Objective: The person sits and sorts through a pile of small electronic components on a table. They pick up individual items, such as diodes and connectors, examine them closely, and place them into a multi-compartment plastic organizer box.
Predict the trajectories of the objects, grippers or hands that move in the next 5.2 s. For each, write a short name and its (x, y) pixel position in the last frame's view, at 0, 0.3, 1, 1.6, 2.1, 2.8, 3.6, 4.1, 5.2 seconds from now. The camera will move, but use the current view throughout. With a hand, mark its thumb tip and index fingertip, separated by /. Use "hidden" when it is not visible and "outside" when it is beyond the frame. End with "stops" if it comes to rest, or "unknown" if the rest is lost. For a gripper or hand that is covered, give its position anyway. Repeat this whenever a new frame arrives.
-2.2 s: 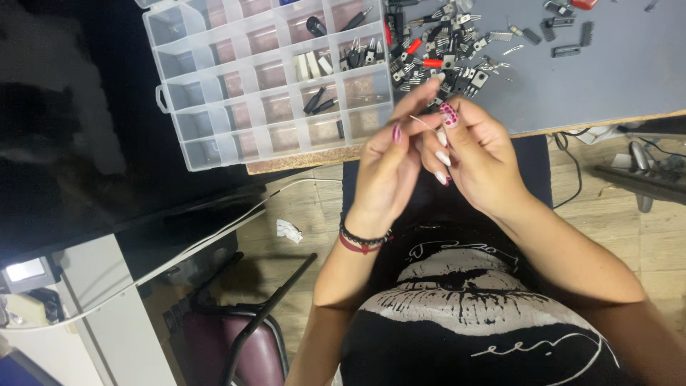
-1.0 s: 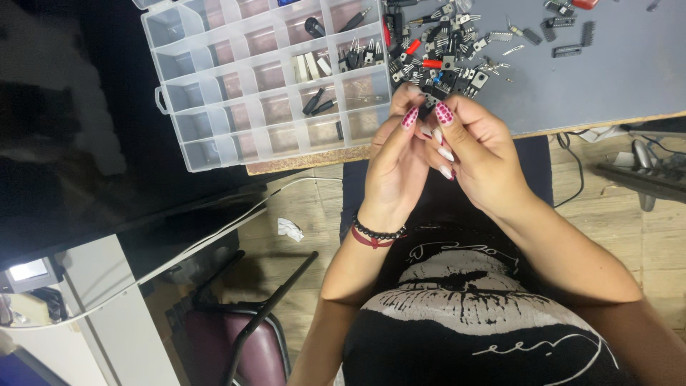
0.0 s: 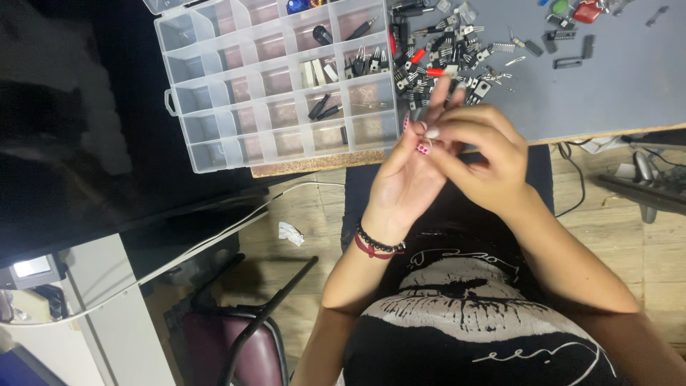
small diode with thin wire leads: hidden hidden hidden hidden hidden hidden (437, 136) (441, 139) (413, 137)
left hand: (415, 126)/(432, 121) (426, 130)/(444, 148) (424, 141)/(435, 129) (437, 142)/(449, 146) (432, 144)/(448, 143) (432, 140)/(446, 139) (423, 131)/(434, 125) (448, 162)/(453, 125) (407, 149)/(407, 136)
right hand: (422, 144)/(434, 127) (437, 145)/(437, 143) (423, 155)/(427, 150) (434, 172)/(442, 161) (432, 168)/(448, 160) (441, 160)/(452, 170) (445, 127)/(432, 141) (456, 120)/(443, 123) (437, 139)/(424, 141)

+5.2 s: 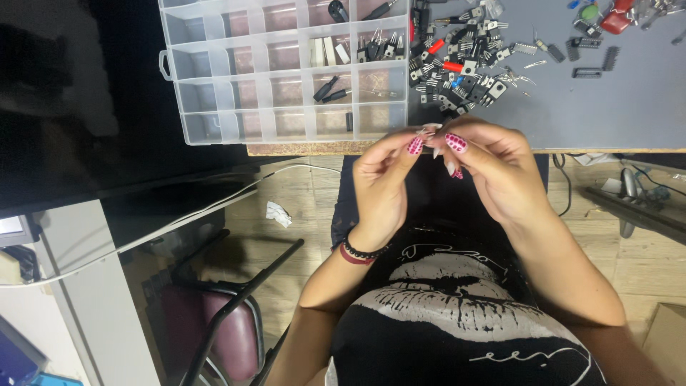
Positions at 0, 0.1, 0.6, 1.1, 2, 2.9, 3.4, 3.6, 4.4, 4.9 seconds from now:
small diode with thin wire leads: (427, 133) (416, 133) (380, 80) hidden hidden hidden hidden hidden hidden hidden
black transistor with metal tab: hidden hidden hidden hidden hidden (477, 101) (444, 78) (434, 71) (387, 37) hidden
left hand: (418, 144)/(420, 131) (403, 142)/(404, 131) (374, 87)/(378, 78) (370, 80)/(378, 70) (423, 105)/(426, 88) (462, 107)/(463, 133) (462, 126)/(479, 120) (457, 131)/(470, 128) (381, 41)/(384, 30) (386, 63)/(372, 19)
right hand: (452, 138)/(437, 138) (462, 135)/(449, 131) (486, 120)/(481, 127) (482, 80)/(496, 64) (498, 13)/(490, 18) (485, 87)/(478, 119) (467, 117)/(481, 143) (454, 117)/(471, 148) (499, 108)/(497, 137) (483, 107)/(502, 73)

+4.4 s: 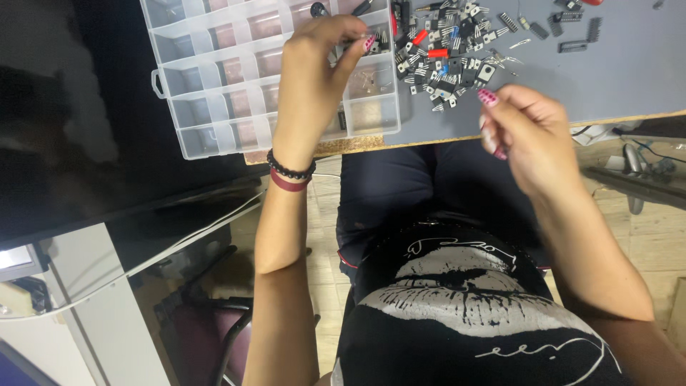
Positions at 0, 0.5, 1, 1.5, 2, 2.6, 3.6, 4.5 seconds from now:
black transistor with metal tab: hidden hidden hidden (450, 81) (443, 82) (449, 97) (367, 35) hidden
left hand: (362, 42)/(364, 31) (368, 61)/(350, 20) (374, 103)/(366, 77) (406, 95)/(408, 73) (425, 93)/(439, 119) (433, 97)/(453, 131) (358, 37)/(352, 38) (345, 116)/(344, 105)
right hand: (485, 95)/(487, 124) (469, 95)/(484, 60) (434, 104)/(436, 80) (455, 71)/(462, 80) (457, 77)/(438, 99) (455, 113)/(454, 107) (475, 100)/(469, 130) (418, 1)/outside

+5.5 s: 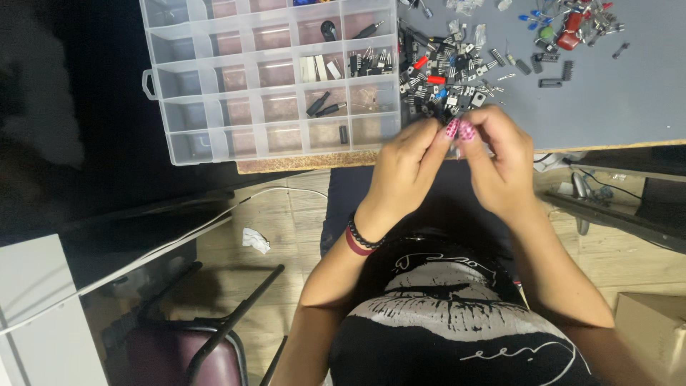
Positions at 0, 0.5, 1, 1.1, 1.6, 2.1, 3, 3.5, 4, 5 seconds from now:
black barrel plug connector: (459, 129) (463, 138) (454, 145) (450, 148) (465, 158) (473, 163) (456, 160) (325, 106) stops
black barrel plug connector: (419, 38) (419, 38) (419, 38) (419, 38) (419, 38) (419, 38) (419, 38) (419, 38) (419, 38) (457, 78)
left hand: (447, 135)/(442, 150) (446, 133)/(466, 153) (458, 145)/(442, 160) (462, 151)/(440, 160) (473, 167)/(462, 155) (463, 151)/(459, 190) (460, 168)/(459, 148) (325, 103)/(328, 94) (340, 117)/(335, 101) (443, 103)/(451, 105)
right hand: (469, 126)/(459, 138) (491, 120)/(465, 140) (476, 133)/(455, 158) (472, 133)/(450, 158) (474, 149)/(455, 157) (494, 145)/(480, 187) (452, 146)/(433, 168) (428, 154)/(439, 154) (420, 49)/(427, 19) (467, 78)/(469, 91)

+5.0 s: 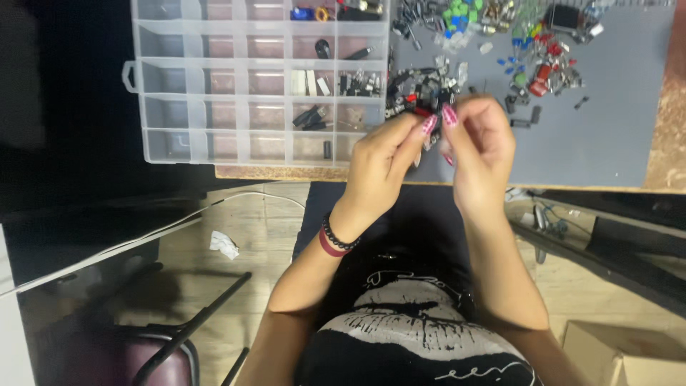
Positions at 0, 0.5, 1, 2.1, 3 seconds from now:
black barrel plug connector: (441, 109) (437, 136) (433, 134) (457, 159) (463, 133)
left hand: (427, 132)/(434, 134) (432, 148)/(427, 147) (411, 119)/(422, 148) (444, 142)/(433, 186) (468, 152)/(464, 112)
right hand: (450, 111)/(451, 123) (450, 124)/(438, 161) (451, 128)/(450, 164) (485, 137)/(466, 184) (482, 126)/(457, 137)

